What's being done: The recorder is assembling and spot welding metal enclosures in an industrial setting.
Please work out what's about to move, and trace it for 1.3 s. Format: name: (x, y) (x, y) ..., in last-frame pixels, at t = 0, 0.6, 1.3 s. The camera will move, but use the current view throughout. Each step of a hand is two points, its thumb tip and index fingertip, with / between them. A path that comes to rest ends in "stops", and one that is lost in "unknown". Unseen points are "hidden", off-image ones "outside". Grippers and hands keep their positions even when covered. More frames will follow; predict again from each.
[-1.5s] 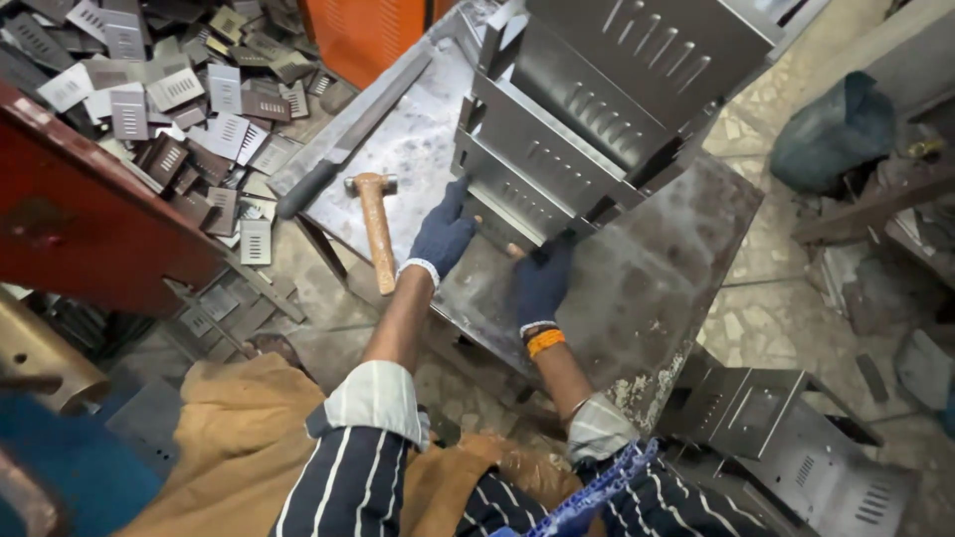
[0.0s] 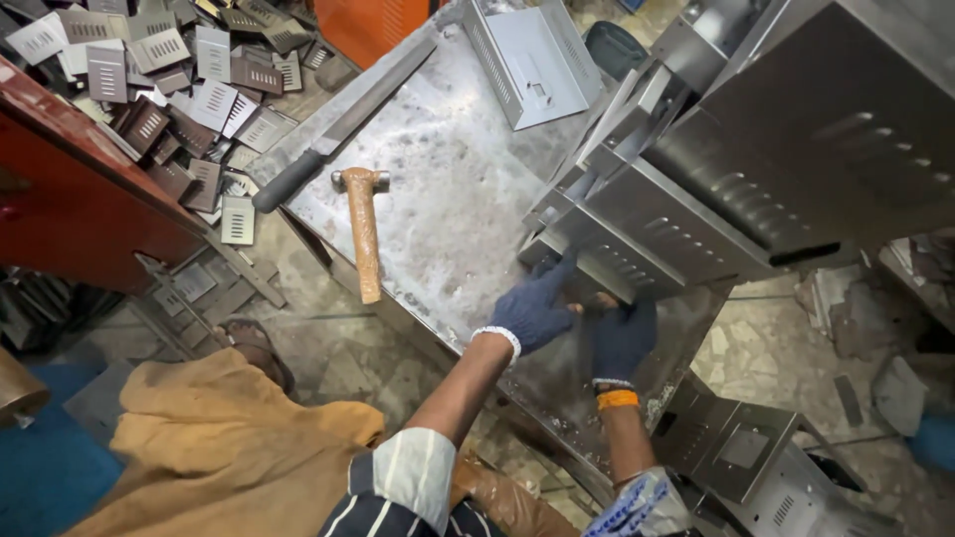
stack of vented metal enclosures: (716, 186) (736, 165) (746, 129)
left hand: (574, 313)/(569, 245) (596, 305)/(593, 233) (452, 340)/(432, 284)
right hand: (607, 297)/(626, 287) (629, 290)/(650, 277) (584, 271)/(601, 272)

